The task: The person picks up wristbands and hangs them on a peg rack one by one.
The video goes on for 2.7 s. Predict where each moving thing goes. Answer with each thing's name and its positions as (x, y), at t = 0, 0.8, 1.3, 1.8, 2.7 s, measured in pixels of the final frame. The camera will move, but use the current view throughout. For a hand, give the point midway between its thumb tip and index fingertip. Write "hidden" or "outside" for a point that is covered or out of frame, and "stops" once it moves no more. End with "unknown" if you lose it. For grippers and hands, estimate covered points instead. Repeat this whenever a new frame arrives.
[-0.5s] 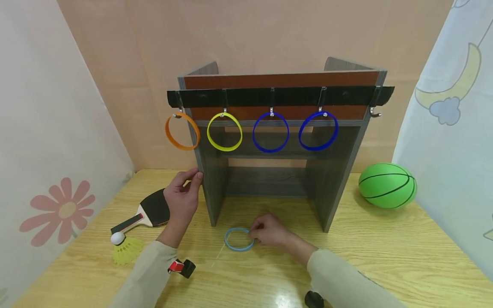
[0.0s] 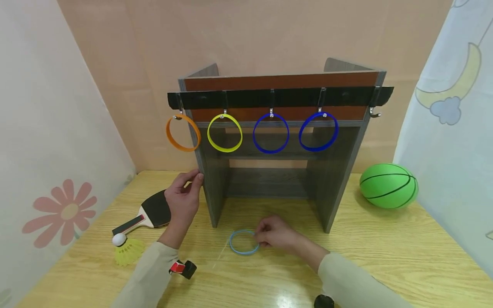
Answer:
light blue wristband: (244, 242) (270, 238) (301, 214) (336, 174) (383, 129)
right hand: (259, 242) (292, 239) (329, 217) (363, 190) (390, 154)

